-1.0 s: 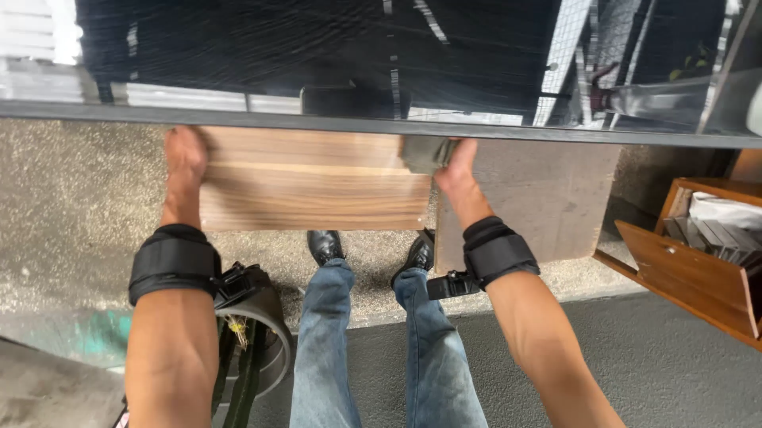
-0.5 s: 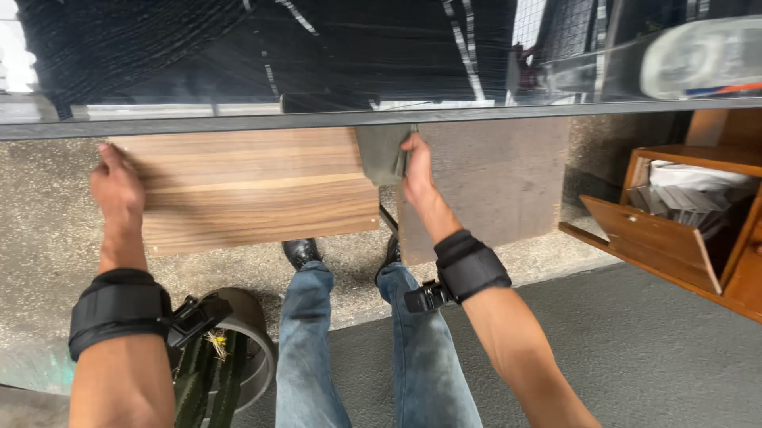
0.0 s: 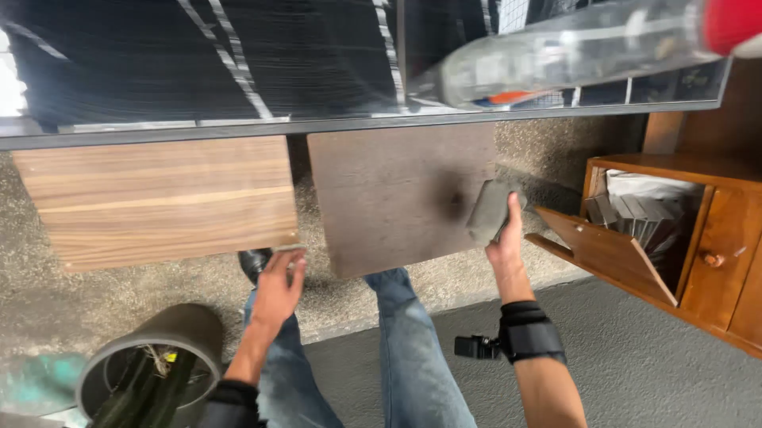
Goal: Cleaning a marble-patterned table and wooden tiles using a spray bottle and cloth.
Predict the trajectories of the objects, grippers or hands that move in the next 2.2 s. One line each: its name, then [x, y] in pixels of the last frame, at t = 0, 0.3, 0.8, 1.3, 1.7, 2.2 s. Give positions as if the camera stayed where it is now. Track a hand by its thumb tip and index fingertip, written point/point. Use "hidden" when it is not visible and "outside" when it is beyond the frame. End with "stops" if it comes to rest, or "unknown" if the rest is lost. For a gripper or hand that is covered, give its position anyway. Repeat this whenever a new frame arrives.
grey-green cloth: [489, 210] [497, 194] [487, 189] [482, 167] [475, 159] [478, 158]
dark grey-brown wooden board: [402, 196] [397, 212] [401, 211] [392, 188] [390, 184] [394, 182]
left hand: [295, 259]/[294, 249] [311, 219]/[309, 221] [300, 216]/[304, 230] [291, 180]/[294, 196] [292, 164]/[297, 181] [306, 167]/[298, 177]
right hand: [511, 196]/[490, 188] [522, 180]/[494, 180] [506, 178]/[484, 178] [504, 155]/[484, 154] [498, 143]/[476, 143] [501, 149]/[481, 150]

